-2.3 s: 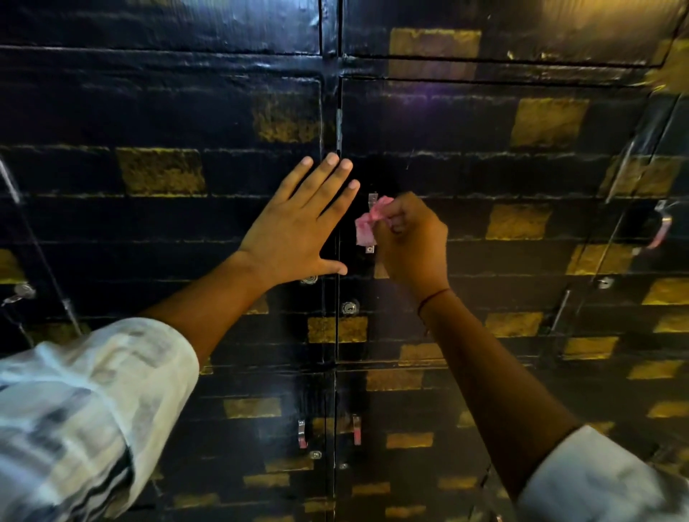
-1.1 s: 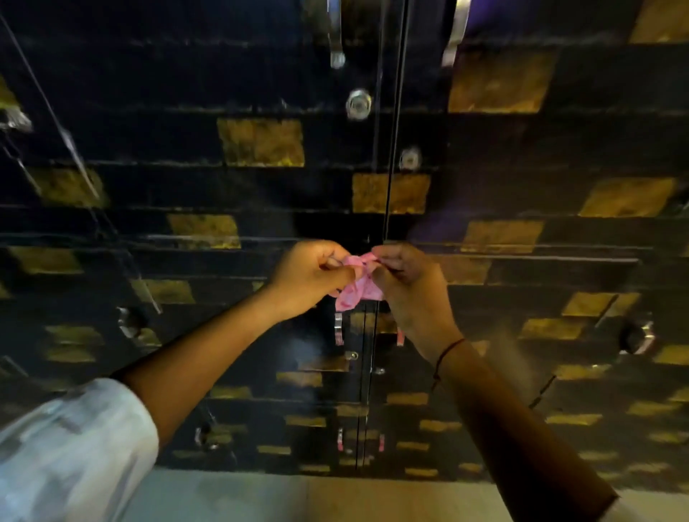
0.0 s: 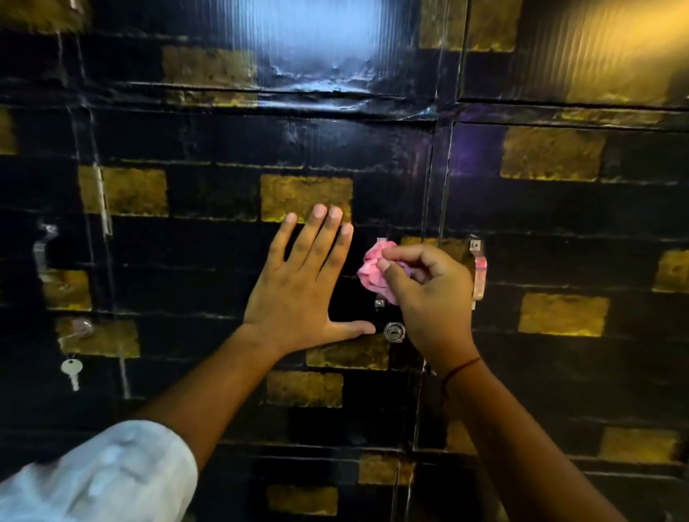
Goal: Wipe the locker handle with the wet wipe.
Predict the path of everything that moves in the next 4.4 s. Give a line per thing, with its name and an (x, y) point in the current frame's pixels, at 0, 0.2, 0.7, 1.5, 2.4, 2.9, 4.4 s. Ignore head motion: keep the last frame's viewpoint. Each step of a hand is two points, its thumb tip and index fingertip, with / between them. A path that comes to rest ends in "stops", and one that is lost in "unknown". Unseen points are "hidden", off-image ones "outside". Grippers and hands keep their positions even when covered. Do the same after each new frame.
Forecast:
pink wet wipe: (378, 269) (380, 292) (381, 312) (390, 306) (425, 261) (474, 275) (527, 292)
left hand: (371, 322)/(338, 220) (371, 320)/(338, 218) (373, 321)/(339, 219) (371, 322)/(339, 218) (371, 323)/(338, 220) (450, 324)/(436, 216) (446, 324)/(437, 220)
right hand: (386, 269)/(384, 258) (391, 295)/(385, 290) (378, 304)/(388, 291) (395, 286)/(391, 289) (433, 236)/(426, 274) (479, 272)/(472, 254) (528, 289)/(533, 280)

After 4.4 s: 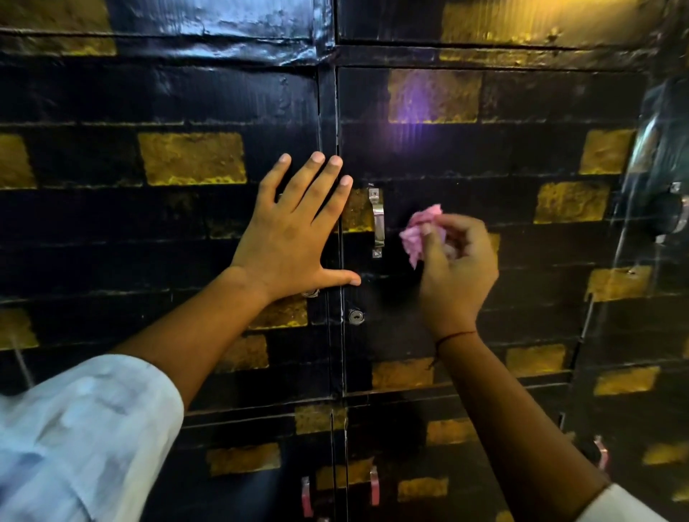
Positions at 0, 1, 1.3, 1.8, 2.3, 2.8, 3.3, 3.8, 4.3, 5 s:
pink wet wipe: (420, 232) (411, 242) (386, 270) (386, 267) (343, 273) (310, 220) (294, 330) (304, 491) (300, 492) (306, 510)
left hand: (356, 274)/(336, 172) (353, 276)/(337, 171) (335, 289)/(332, 183) (318, 306)/(304, 205) (307, 306)/(289, 200) (264, 279)/(207, 173) (271, 324)/(265, 276) (297, 484)/(304, 476) outside/(270, 465) outside/(273, 463)
right hand: (421, 230)/(424, 221) (401, 251)/(405, 255) (387, 275)/(395, 284) (391, 275)/(387, 267) (363, 278)/(354, 275) (337, 234)/(319, 214) (308, 323)/(292, 311) (317, 478)/(312, 469) (303, 491)/(308, 490) (303, 519)/(311, 512)

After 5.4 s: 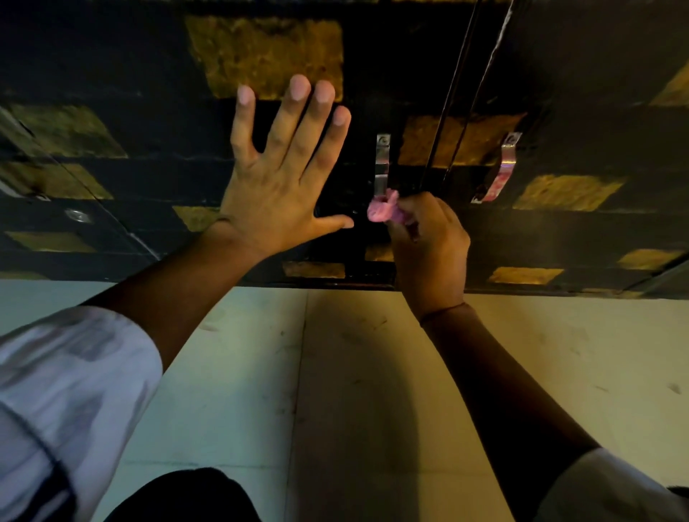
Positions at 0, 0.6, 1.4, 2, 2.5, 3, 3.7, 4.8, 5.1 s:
pink wet wipe: (385, 209) (393, 200) (373, 158) (401, 164) (384, 209) (404, 203) (514, 142) (502, 183) (497, 171)
left hand: (353, 204)/(329, 96) (354, 206)/(327, 99) (355, 207)/(328, 100) (345, 203)/(328, 99) (345, 202)/(329, 104) (350, 203)/(347, 113) (455, 201)/(495, 76) (461, 199)/(499, 78) (457, 193)/(495, 79)
right hand: (391, 208)/(394, 206) (390, 204)/(398, 202) (386, 157)/(382, 152) (408, 149)/(412, 159) (375, 204)/(382, 208) (399, 200)/(413, 184) (516, 137)/(522, 142) (508, 183)/(507, 167) (492, 172)/(495, 167)

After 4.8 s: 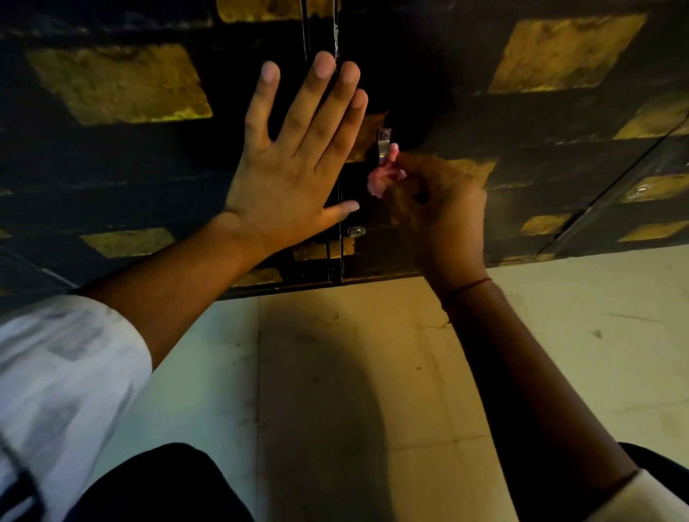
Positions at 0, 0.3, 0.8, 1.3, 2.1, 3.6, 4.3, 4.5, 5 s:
pink wet wipe: (384, 175) (382, 164) (382, 190) (382, 191) (394, 189) (375, 176) (371, 180) (372, 175) (372, 171)
left hand: (359, 193)/(354, 82) (355, 188)/(353, 83) (352, 190)/(356, 86) (353, 186)/(355, 87) (352, 189)/(355, 87) (334, 182)/(365, 124) (339, 184)/(367, 127) stops
right hand: (388, 174)/(387, 160) (376, 166)/(381, 160) (380, 190)/(377, 181) (372, 192)/(387, 191) (394, 189)/(398, 191) (399, 172)/(391, 165) (392, 189)/(389, 177) (400, 178)/(399, 172) (401, 175)/(396, 171)

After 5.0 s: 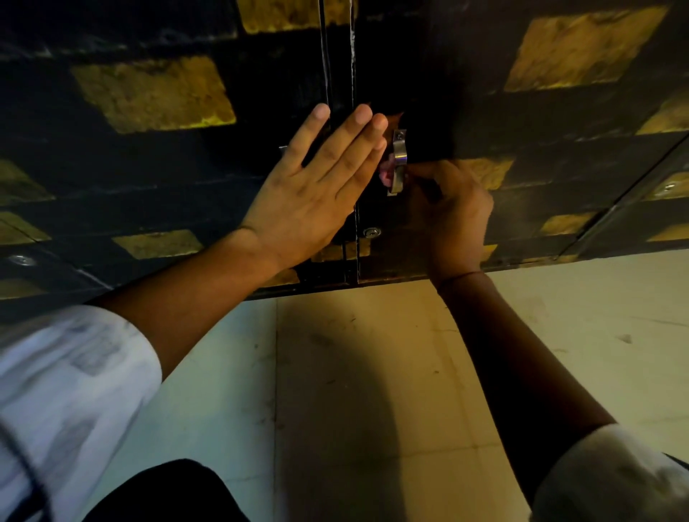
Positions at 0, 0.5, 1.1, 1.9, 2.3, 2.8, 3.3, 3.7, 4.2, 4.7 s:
pink wet wipe: (388, 172) (407, 154) (299, 135) hidden hidden hidden hidden hidden hidden hidden
left hand: (353, 189)/(383, 131) (318, 167)/(337, 121) (293, 141)/(297, 143) unknown
right hand: (417, 175)/(411, 172) (436, 176)/(434, 162) (333, 133)/(323, 115) unknown

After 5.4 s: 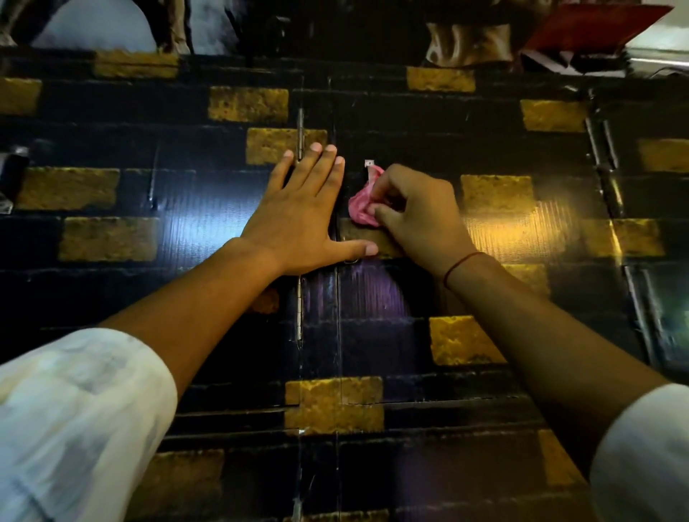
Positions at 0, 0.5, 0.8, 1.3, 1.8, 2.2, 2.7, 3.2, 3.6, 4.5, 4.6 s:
pink wet wipe: (366, 200) (384, 166) (382, 167) (379, 168) (371, 203) (374, 232) outside outside outside outside outside
left hand: (376, 244)/(337, 153) (377, 246)/(337, 154) (378, 245)/(337, 155) (379, 246)/(338, 156) (377, 245)/(336, 158) (372, 270)/(345, 194) outside outside outside stops
right hand: (371, 210)/(372, 197) (391, 158)/(382, 160) (378, 156)/(375, 154) (380, 168)/(381, 176) (378, 205)/(376, 198) (379, 232)/(376, 230) outside outside outside outside outside

